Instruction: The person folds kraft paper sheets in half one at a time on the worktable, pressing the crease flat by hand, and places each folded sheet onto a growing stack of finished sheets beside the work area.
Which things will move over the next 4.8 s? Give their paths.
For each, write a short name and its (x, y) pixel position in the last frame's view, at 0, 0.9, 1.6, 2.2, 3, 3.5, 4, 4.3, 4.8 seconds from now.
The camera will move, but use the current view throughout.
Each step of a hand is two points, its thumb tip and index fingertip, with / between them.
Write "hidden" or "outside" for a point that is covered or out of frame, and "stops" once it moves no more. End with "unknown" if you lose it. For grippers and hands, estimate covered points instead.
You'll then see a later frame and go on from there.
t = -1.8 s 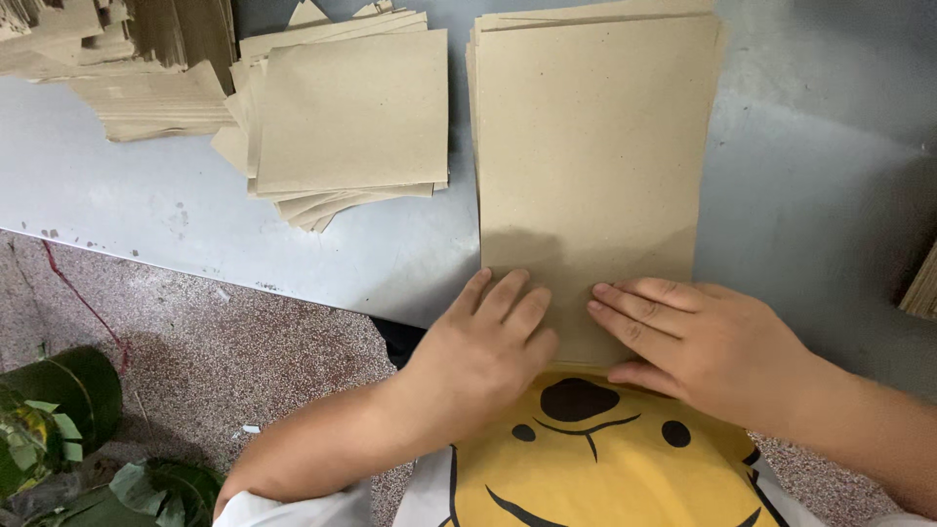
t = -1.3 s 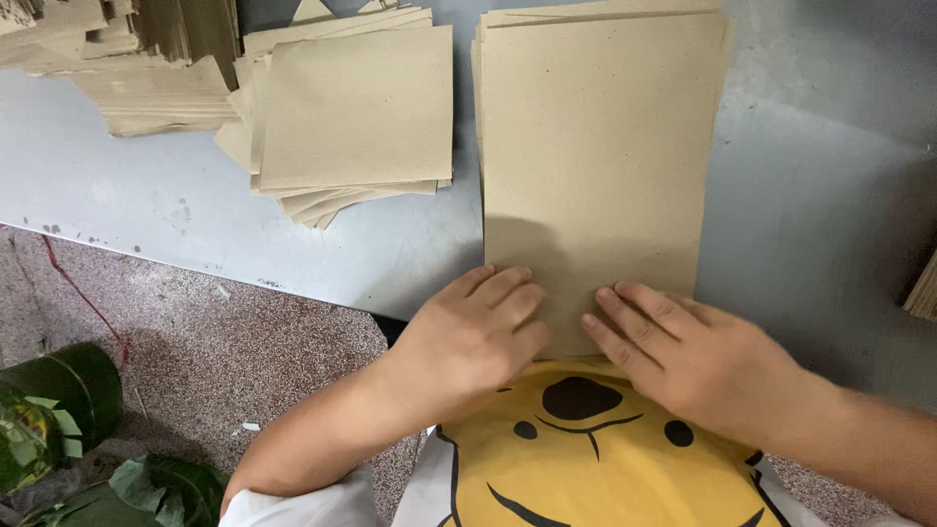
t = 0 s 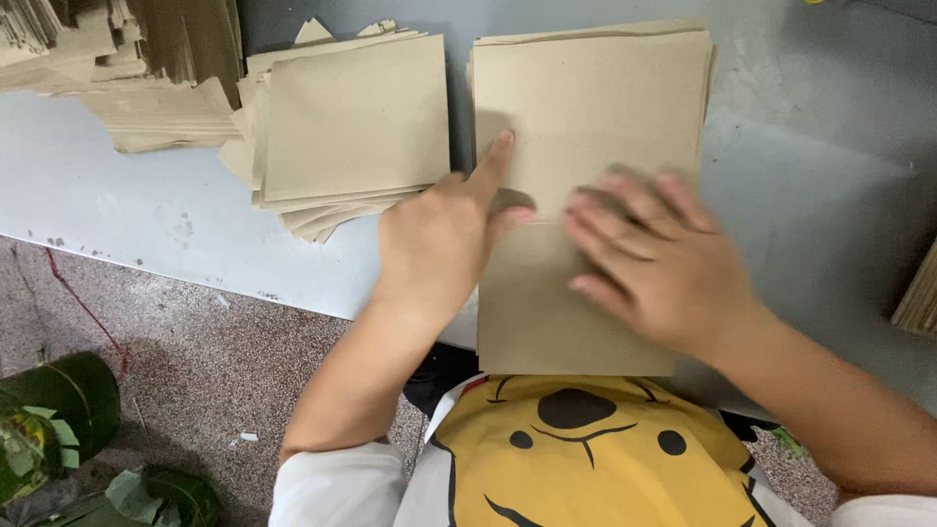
kraft paper sheet: (589, 132) (359, 133) (344, 126) (344, 126) (344, 126) hidden hidden hidden hidden
kraft paper sheet: (549, 300) (588, 209) (596, 135) (580, 146) (538, 126) (350, 119) stops
kraft paper sheet: hidden hidden (580, 298) (580, 298) (580, 298) (578, 188) (584, 189) (588, 124) (571, 165)
left hand: (528, 217)/(501, 136) (343, 210)/(358, 166) (515, 184)/(499, 122) (512, 229)/(490, 175) (432, 172)/(446, 156) (527, 353)/(526, 318) (476, 245)/(505, 215) (520, 146)/(495, 82) (506, 187)/(502, 170)
right hand: (573, 281)/(575, 218) (624, 367)/(615, 345) (671, 203)/(735, 104) (590, 279)/(593, 230) (581, 386)/(561, 316) (598, 349)/(591, 314) (649, 308)/(644, 250) (666, 177)/(745, 88) (655, 201)/(694, 142)

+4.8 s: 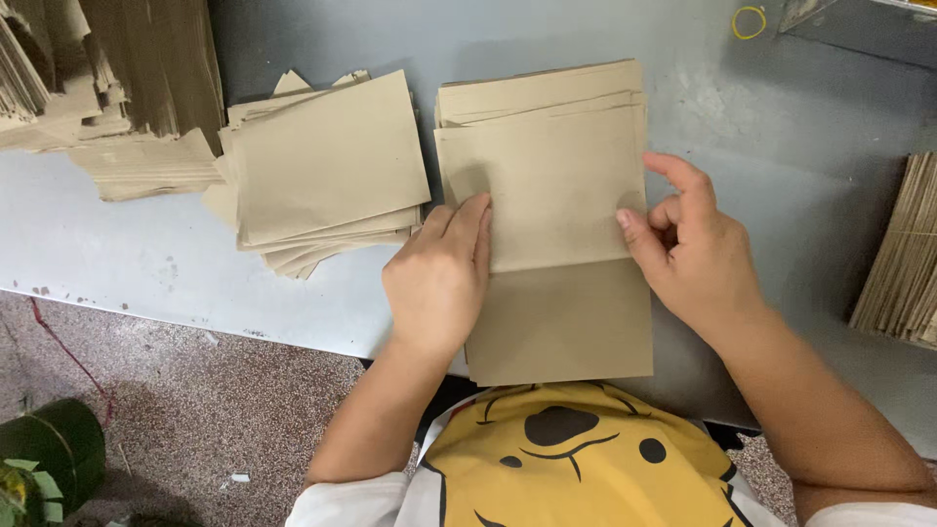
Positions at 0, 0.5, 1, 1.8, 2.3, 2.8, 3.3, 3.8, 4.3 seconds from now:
kraft paper sheet: (545, 190) (542, 174) (544, 173) (323, 145) stops
kraft paper sheet: (562, 322) (562, 322) (562, 322) (562, 322) (547, 217) stops
left hand: (483, 215)/(479, 199) (516, 254)/(477, 190) (508, 271)/(527, 230) (500, 383)/(503, 350) (519, 387)/(509, 355) (513, 394)/(506, 347) (507, 390)/(517, 344) (491, 342)/(493, 330) (470, 376)/(487, 358)
right hand: (627, 220)/(658, 163) (538, 322)/(537, 260) (583, 389)/(572, 336) (587, 377)/(580, 340) (615, 363)/(591, 334) (626, 375)/(589, 337) (630, 388)/(589, 337) (592, 392)/(586, 329) (617, 348)/(610, 326)

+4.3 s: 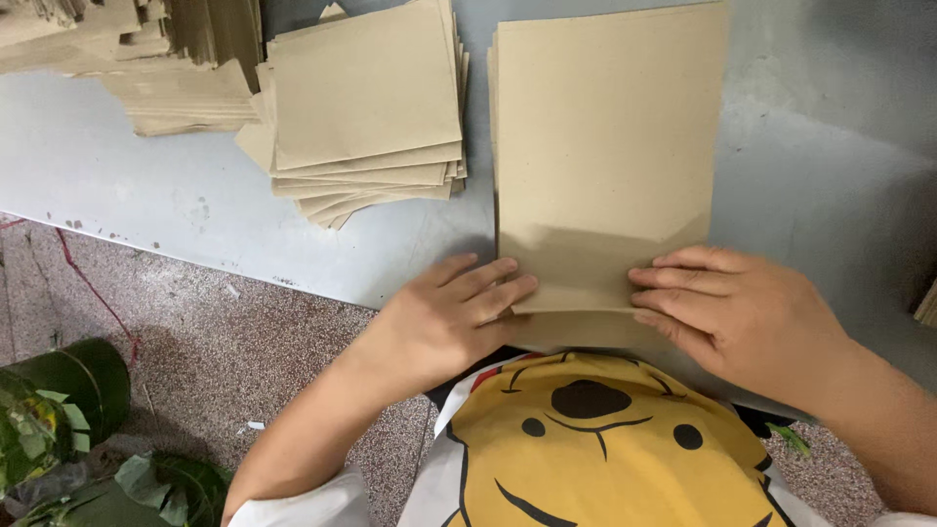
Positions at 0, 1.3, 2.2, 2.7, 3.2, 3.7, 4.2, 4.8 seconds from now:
kraft paper sheet: (605, 168) (598, 171) (599, 109) (605, 101) (604, 103) (361, 72) (356, 87) (356, 87)
kraft paper sheet: (578, 331) (578, 331) (578, 331) (578, 331) (578, 331) (578, 331) (578, 331) (601, 177)
left hand: (495, 342)/(512, 326) (502, 302)/(531, 242) (543, 128)/(521, 105) (550, 194)/(516, 108) (571, 210)/(578, 163) (350, 140)/(353, 117) (553, 356)/(566, 317) (551, 343)/(552, 322)
right hand: (647, 326)/(642, 303) (660, 314)/(630, 285) (663, 152)/(726, 58) (576, 238)/(591, 188) (621, 359)/(624, 302) (626, 354)/(615, 308) (629, 361)/(615, 311) (640, 352)/(621, 306)

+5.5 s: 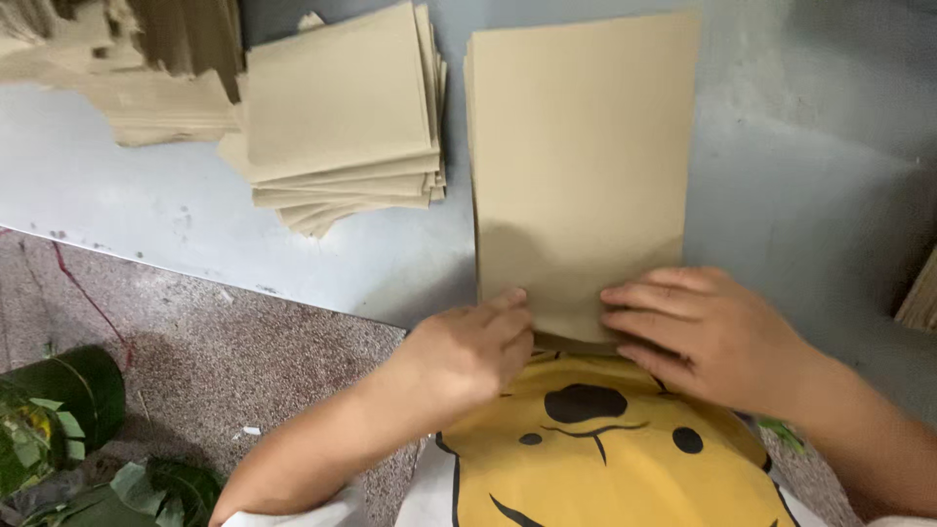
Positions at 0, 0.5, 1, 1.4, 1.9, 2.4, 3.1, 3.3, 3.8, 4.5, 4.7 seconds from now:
kraft paper sheet: (583, 179) (584, 175) (571, 198) (569, 186) (568, 187) (580, 192) (356, 118) stops
kraft paper sheet: hidden hidden (581, 65) (581, 65) (581, 65) (581, 65) (583, 226) (590, 194) (586, 163) (584, 164) (594, 155)
left hand: (503, 364)/(515, 340) (545, 345)/(533, 316) (518, 283)/(502, 244) (510, 214)/(501, 184) (524, 269)/(479, 194) (524, 272)/(553, 234) (496, 299)/(518, 278) (519, 245)/(499, 181) (525, 188)/(512, 163) (510, 254)/(504, 221) (548, 248)/(574, 209)
right hand: (624, 355)/(611, 321) (634, 348)/(609, 310) (668, 283)/(659, 237) (645, 210)/(680, 144) (607, 340)/(606, 240) (608, 364)/(604, 322) (645, 377)/(643, 347) (664, 300)/(680, 225) (653, 201)/(705, 141) (653, 321)/(677, 276) (597, 364)/(597, 319)

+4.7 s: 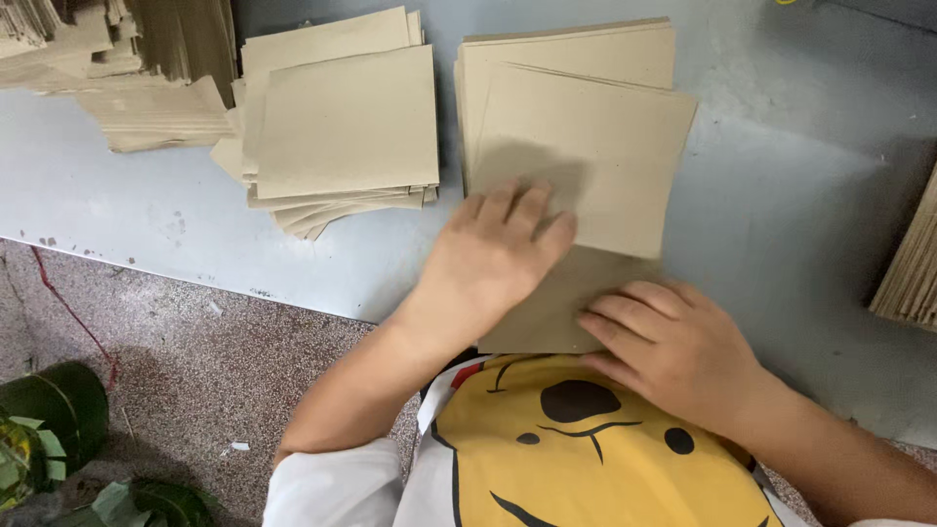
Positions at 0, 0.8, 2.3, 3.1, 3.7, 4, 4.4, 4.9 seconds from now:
kraft paper sheet: (580, 158) (341, 115) (341, 115) hidden hidden hidden hidden hidden
kraft paper sheet: (556, 300) (564, 180) (565, 128) (322, 104) stops
kraft paper sheet: hidden (547, 335) (547, 335) (547, 335) (562, 166) (568, 146) (559, 142) (557, 145)
left hand: (538, 250)/(562, 211) (494, 307)/(502, 275) (523, 229)/(541, 178) (415, 256)/(420, 217) (501, 247)/(482, 208) (503, 172)/(493, 155) (532, 231)/(492, 164) (522, 255)/(542, 207)
right hand: (588, 365)/(587, 319) (620, 343)/(620, 324) (599, 377)/(591, 317) (609, 357)/(593, 317) (652, 265)/(669, 218) (646, 176)/(689, 121) (551, 297)/(552, 235) (610, 375)/(603, 301)

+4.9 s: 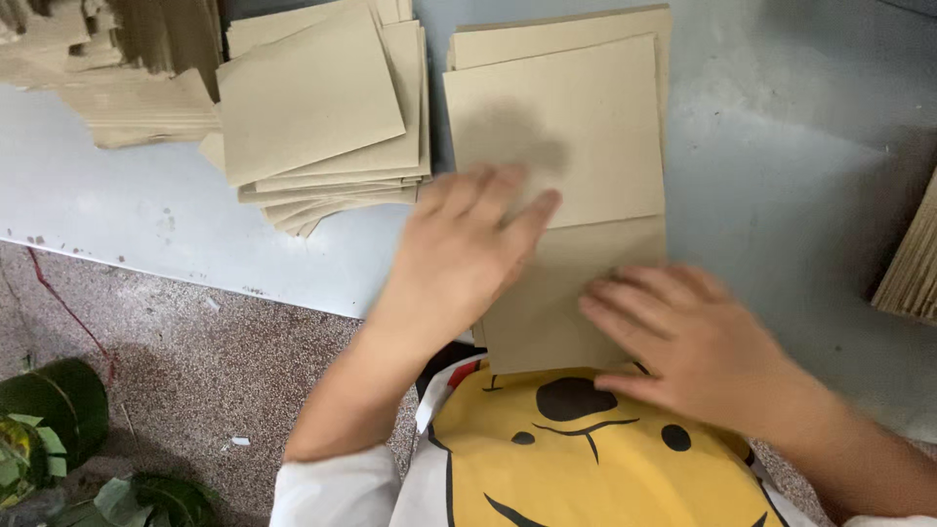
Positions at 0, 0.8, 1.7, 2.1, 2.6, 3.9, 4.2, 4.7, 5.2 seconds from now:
kraft paper sheet: (555, 138) (315, 93) (315, 93) (315, 93) (315, 93) (315, 93) (315, 93) hidden hidden
kraft paper sheet: (556, 300) (591, 227) (577, 194) (573, 195) (584, 194) (564, 206) (557, 184) (314, 111) (314, 111)
kraft paper sheet: hidden hidden hidden hidden hidden (542, 340) (541, 309) (556, 206) (558, 183)
left hand: (520, 250)/(540, 201) (493, 313)/(509, 284) (510, 232)/(500, 200) (524, 271)/(502, 201) (520, 273)/(500, 202) (495, 289)/(495, 250) (489, 249)/(516, 216) (385, 226)/(382, 180) (529, 342)/(536, 311)
right hand: (608, 370)/(602, 296) (668, 325)/(644, 288) (642, 210)/(685, 143) (632, 212)/(642, 153) (567, 329)/(564, 265) (682, 421)/(654, 386) (598, 383)/(588, 307) (606, 290)/(601, 225) (594, 340)/(587, 280)

